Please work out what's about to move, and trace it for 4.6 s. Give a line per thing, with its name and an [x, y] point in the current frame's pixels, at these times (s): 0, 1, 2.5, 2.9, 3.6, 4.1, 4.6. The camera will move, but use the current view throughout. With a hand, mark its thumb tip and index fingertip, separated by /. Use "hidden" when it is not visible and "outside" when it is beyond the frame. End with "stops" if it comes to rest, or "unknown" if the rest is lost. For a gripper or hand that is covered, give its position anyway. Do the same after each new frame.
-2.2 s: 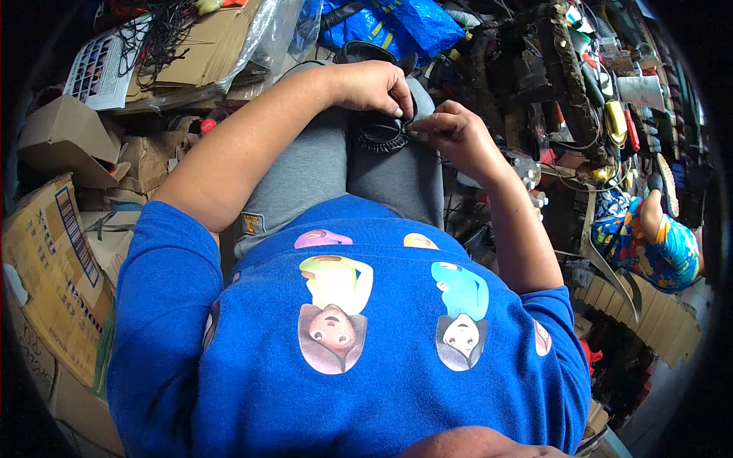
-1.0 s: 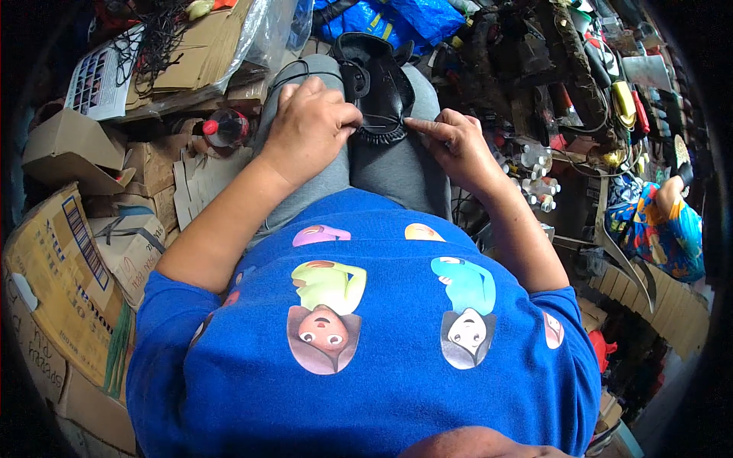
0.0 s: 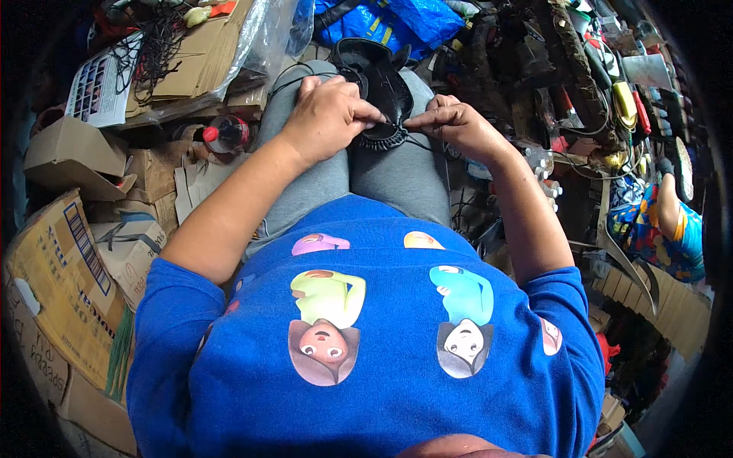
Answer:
left hand: [362, 124]/[377, 122] [359, 123]/[382, 121] [378, 122]/[380, 117] [382, 124]/[385, 122] [229, 121]/[233, 120] [211, 147]/[209, 138] [383, 118]/[400, 101]
right hand: [425, 135]/[408, 126] [429, 138]/[406, 126] [444, 144]/[447, 141] [459, 103]/[461, 96] [506, 118]/[505, 119] [503, 150]/[501, 144] [442, 121]/[436, 110]

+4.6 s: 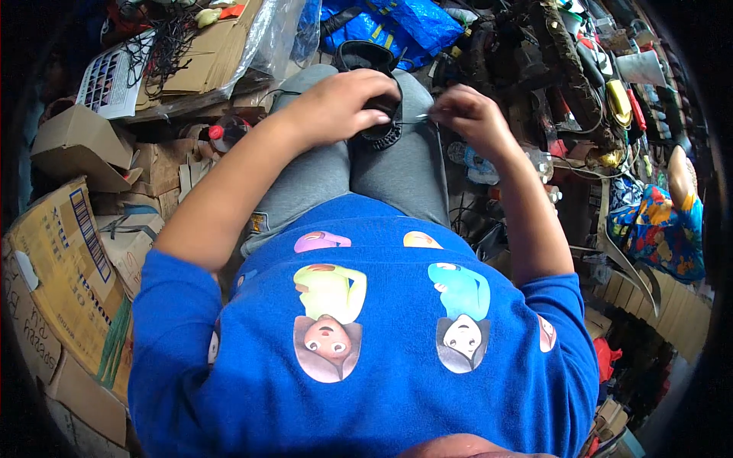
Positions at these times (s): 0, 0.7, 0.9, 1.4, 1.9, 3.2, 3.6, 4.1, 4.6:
black leather shoe upper: [379, 102] [378, 104] [380, 104] [382, 114] [383, 115] [370, 94] [370, 94] [371, 78] [353, 73]
black stitching thread with needles: [404, 123] [401, 122] [403, 123] [398, 124] [402, 127] [390, 121] [401, 124] [374, 117] [343, 113]
left hand: [382, 116]/[398, 100] [393, 122]/[393, 115] [394, 122]/[395, 115] [382, 123]/[400, 120] [379, 128]/[398, 122] [290, 49]/[288, 79] [237, 95]/[233, 75] [325, 58]/[304, 49] [295, 54]/[279, 34]
right hand: [439, 121]/[434, 110] [425, 124]/[417, 113] [419, 127]/[412, 117] [417, 139]/[405, 125] [418, 130]/[408, 128] [472, 161]/[486, 168] [502, 117]/[504, 95] [407, 113]/[418, 94] [377, 132]/[393, 124]

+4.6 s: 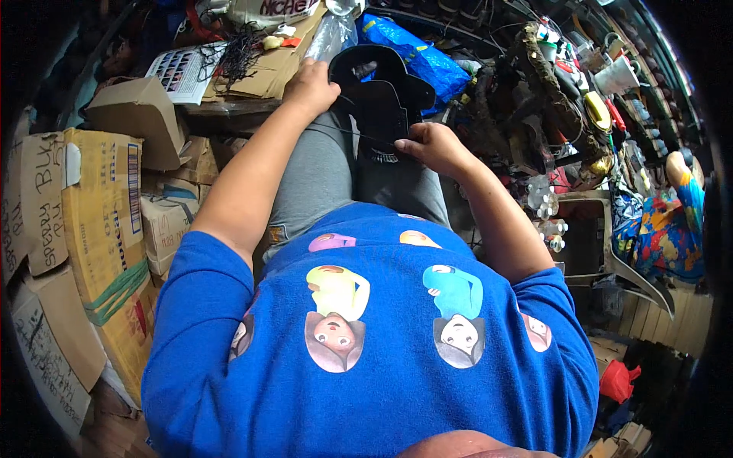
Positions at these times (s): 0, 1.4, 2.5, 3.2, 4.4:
black leather shoe upper: [378, 103] [404, 140] [403, 135] [400, 138] [398, 120]
black stitching thread with needles: [369, 136] [429, 156] [426, 154] [421, 151] [400, 132]
left hand: [334, 84]/[322, 68] [421, 142]/[412, 133] [416, 137]/[425, 139] [409, 142]/[420, 139] [257, 35]/[258, 30]
right hand: [396, 148]/[409, 146] [444, 165]/[462, 173] [444, 161]/[434, 149] [425, 151]/[425, 146] [436, 157]/[424, 147]

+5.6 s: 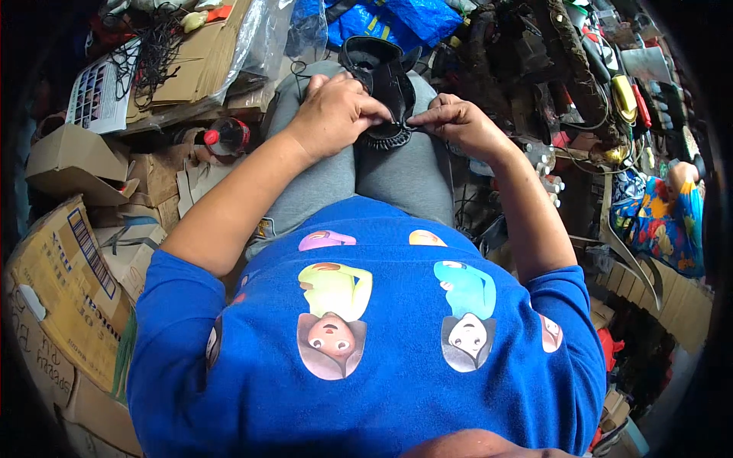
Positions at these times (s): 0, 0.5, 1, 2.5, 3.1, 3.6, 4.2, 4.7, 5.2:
black leather shoe upper: [384, 90] [385, 87] [386, 89] [377, 91] [377, 91] [386, 101] [387, 105] [384, 108] [373, 90]
left hand: [371, 121]/[384, 117] [378, 128]/[376, 118] [375, 120]/[372, 115] [316, 99]/[314, 97] [54, 147]/[60, 133] [394, 117]/[394, 98] [389, 123]/[405, 117] [384, 118]/[397, 111] [303, 145]/[303, 134]
right hand: [429, 131]/[410, 122] [416, 131]/[407, 118] [430, 120]/[432, 120] [475, 82]/[468, 86] [543, 175]/[544, 169] [426, 116]/[424, 109] [426, 132]/[415, 122] [423, 129]/[416, 126] [541, 114]/[527, 105]

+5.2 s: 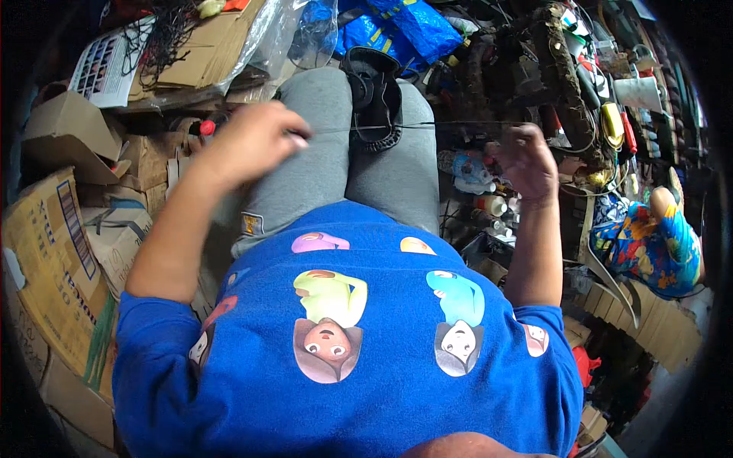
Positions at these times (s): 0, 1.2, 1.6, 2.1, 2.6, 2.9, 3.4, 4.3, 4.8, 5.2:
black leather shoe upper: [373, 98] [374, 94] [358, 77] [379, 101] [389, 95] [387, 102] [375, 113] stops
black stitching thread with needles: [393, 126] [328, 107] [342, 122] [335, 126] [396, 133] [408, 124] [406, 116] [395, 131] stops
left hand: [300, 144]/[301, 133] [364, 51]/[335, 45] [326, 46]/[322, 43] [332, 71]/[327, 63] [381, 155]/[379, 133] [402, 118]/[404, 107] [398, 114]/[397, 105] [391, 120]/[400, 120] [394, 120]/[403, 121] [391, 126]/[406, 121]
right hand: [531, 135]/[518, 126] [403, 114]/[400, 83] [388, 129]/[404, 112] [392, 140]/[406, 146] [402, 124]/[420, 119] [408, 139]/[421, 143] [558, 160]/[547, 161] [430, 152]/[418, 134] [427, 152]/[414, 136] [433, 144]/[416, 130]

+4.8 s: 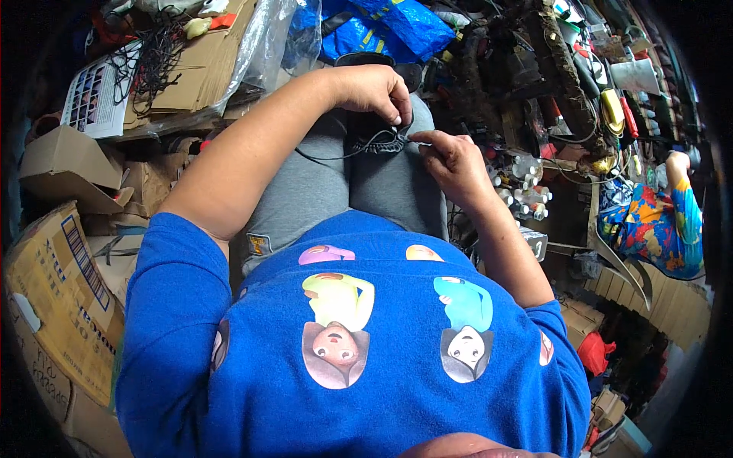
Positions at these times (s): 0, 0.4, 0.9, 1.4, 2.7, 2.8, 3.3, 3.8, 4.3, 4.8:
black leather shoe upper: [378, 119] [379, 118] [376, 119] [378, 104] [381, 102] [380, 102] [382, 99] [383, 101] [383, 100] [379, 92]
black stitching thread with needles: [395, 139] [399, 135] [397, 134] [387, 135] [393, 134] [394, 134] [392, 134] [395, 132] [402, 129] [410, 136]
left hand: [395, 126]/[403, 125] [392, 132]/[407, 126] [391, 132]/[406, 125] [313, 162]/[327, 139] [359, 129]/[376, 126] [361, 132]/[377, 129] [366, 126]/[381, 125] [376, 135]/[371, 124] [366, 125]/[366, 120] [379, 134]/[383, 128]
right hand: [430, 156]/[416, 140] [436, 146]/[418, 134] [426, 143]/[416, 134] [421, 147]/[410, 134] [429, 142]/[409, 134] [426, 141]/[407, 134] [417, 146]/[401, 135] [408, 142]/[402, 131] [423, 140]/[430, 138] [448, 118]/[453, 110]

